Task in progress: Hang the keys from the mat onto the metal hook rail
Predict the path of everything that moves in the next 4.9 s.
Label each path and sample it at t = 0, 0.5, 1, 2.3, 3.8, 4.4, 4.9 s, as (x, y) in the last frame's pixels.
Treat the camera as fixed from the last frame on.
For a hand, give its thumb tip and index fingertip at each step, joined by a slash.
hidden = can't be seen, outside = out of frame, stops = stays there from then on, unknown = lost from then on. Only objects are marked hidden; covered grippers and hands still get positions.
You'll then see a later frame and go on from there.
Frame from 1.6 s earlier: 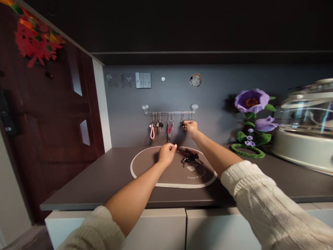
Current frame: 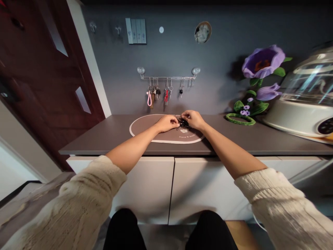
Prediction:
bunch of metal keys on ring: (182, 124) (177, 122) (175, 118) (180, 114) (185, 92) (185, 94) (183, 94)
left hand: (179, 125)/(178, 126) (173, 118)/(175, 120) (171, 113)/(172, 114) (173, 112)/(173, 117) stops
right hand: (182, 117)/(181, 118) (180, 118)/(179, 118) (177, 116)/(177, 117) (184, 107)/(183, 110) (188, 85)/(188, 87) (188, 89)/(188, 90) (188, 92)/(187, 92)

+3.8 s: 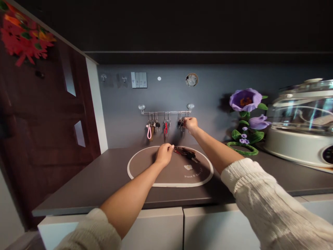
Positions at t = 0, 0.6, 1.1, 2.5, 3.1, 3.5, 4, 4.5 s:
black keys with brown strap: (188, 153) (188, 153) (188, 153) (187, 155) (188, 145) (186, 150) (180, 154) (177, 152)
left hand: (173, 145)/(173, 151) (173, 145)/(173, 151) (173, 147)/(174, 150) (175, 152)/(177, 153) (176, 149)/(178, 150) (177, 143)/(178, 145) (178, 144)/(179, 147) (176, 141)/(176, 142)
right hand: (184, 117)/(184, 120) (184, 121)/(184, 122) (185, 124)/(184, 124) (184, 149)/(185, 151) (190, 136)/(190, 137) (187, 138)/(187, 140) (182, 143)/(183, 144) (182, 144)/(182, 144)

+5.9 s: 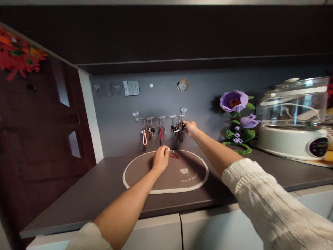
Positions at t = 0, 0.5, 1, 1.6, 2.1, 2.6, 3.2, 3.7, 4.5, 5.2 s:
key with dark red tag: (174, 155) (174, 155) (174, 155) (174, 155) (170, 155) (170, 155) (169, 153) (167, 153) stops
right hand: (183, 122)/(181, 122) (182, 125)/(181, 125) (183, 126)/(183, 127) (177, 145)/(176, 146) (173, 154)/(174, 155) (172, 155)/(178, 159) (173, 150)/(171, 153) (171, 146)/(173, 151) (171, 145)/(173, 149) (170, 150)/(170, 149)

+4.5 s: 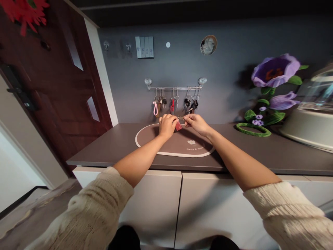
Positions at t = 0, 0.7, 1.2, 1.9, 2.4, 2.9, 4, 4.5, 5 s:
keys with pink loop strap: (156, 108) (156, 108) (156, 108) (156, 108) (156, 108) (156, 108) (156, 108) (156, 108) (161, 103)
key with dark red tag: (179, 124) (178, 123) (181, 124) (202, 105) (201, 102) (202, 105) (200, 102) (200, 102) (198, 100)
left hand: (178, 120)/(178, 120) (175, 118)/(177, 119) (179, 120)/(180, 121) (180, 124)/(180, 127) (180, 124)/(180, 128) (180, 124)/(180, 127) (168, 140)/(158, 113) (161, 110)/(148, 100) (172, 100)/(163, 99)
right hand: (183, 117)/(185, 122) (181, 123)/(181, 122) (182, 120)/(183, 121) (202, 102)/(203, 103) (201, 96)/(202, 96) (202, 103)/(202, 103) (188, 136)/(200, 112) (195, 107)/(207, 99) (186, 100)/(201, 97)

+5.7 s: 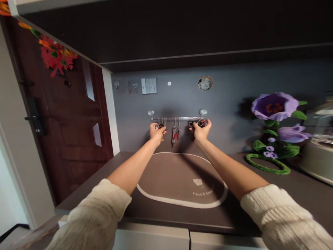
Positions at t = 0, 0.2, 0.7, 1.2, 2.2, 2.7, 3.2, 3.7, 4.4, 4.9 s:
keys with pink loop strap: (157, 128) (158, 123) (159, 114) (162, 143) (155, 158) (151, 166) stops
keys with tan tag and black fob: (162, 131) (163, 126) (163, 119) (167, 148) (164, 170) stops
silver keys with bright red tag: (175, 135) (175, 135) (175, 135) (175, 135) (176, 134) (172, 131) (170, 174) stops
small black-headed key: (191, 126) (191, 123) (185, 131) (187, 150) hidden hidden hidden hidden hidden hidden
bunch of metal keys on ring: (195, 126) (194, 121) (188, 131) (191, 145) (190, 170) (190, 170) (190, 170) hidden hidden hidden
black keys with brown strap: (198, 126) (196, 124) (191, 136) (200, 152) (199, 181) stops
key with dark red tag: (203, 124) (201, 117) (192, 126) (191, 141) (186, 165) (186, 165) (186, 165) hidden hidden hidden
left hand: (165, 127)/(158, 124) (166, 126)/(160, 120) (167, 119)/(161, 111) (167, 151)/(168, 141) (169, 173)/(170, 158) (167, 166)/(168, 155) (161, 153)/(160, 152) (155, 143)/(152, 161) (149, 149)/(149, 168) (160, 147)/(157, 152)
right hand: (194, 122)/(208, 118) (192, 118)/(203, 111) (186, 129)/(190, 122) (188, 148)/(187, 137) (177, 132)/(177, 133) (172, 127)/(175, 129) (180, 158)/(182, 157) (182, 142)/(187, 163) (195, 150)/(195, 171) (179, 143)/(175, 155)

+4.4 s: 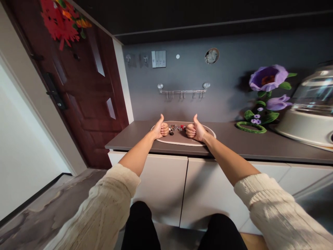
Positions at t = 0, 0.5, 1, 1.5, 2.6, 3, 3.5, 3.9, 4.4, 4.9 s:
keys with pink loop strap: (162, 128) (162, 128) (162, 128) (167, 128) (168, 123) (168, 123) (172, 123) (173, 124) (173, 123) (168, 108)
left hand: (161, 114)/(162, 127) (170, 113)/(167, 117) (168, 124)/(168, 125) (168, 126)/(168, 127) (169, 119)/(170, 119) (172, 117)/(171, 118) (174, 118)/(173, 118) (174, 118)/(173, 118) (172, 116)/(172, 117) (160, 113)/(162, 115)
right hand: (197, 114)/(196, 128) (185, 109)/(181, 118) (178, 121)/(177, 120) (177, 123)/(175, 123) (173, 121)/(173, 122) (175, 117)/(175, 119) (177, 113)/(178, 116) (176, 114)/(176, 116) (175, 115)/(176, 117) (171, 98)/(171, 101)

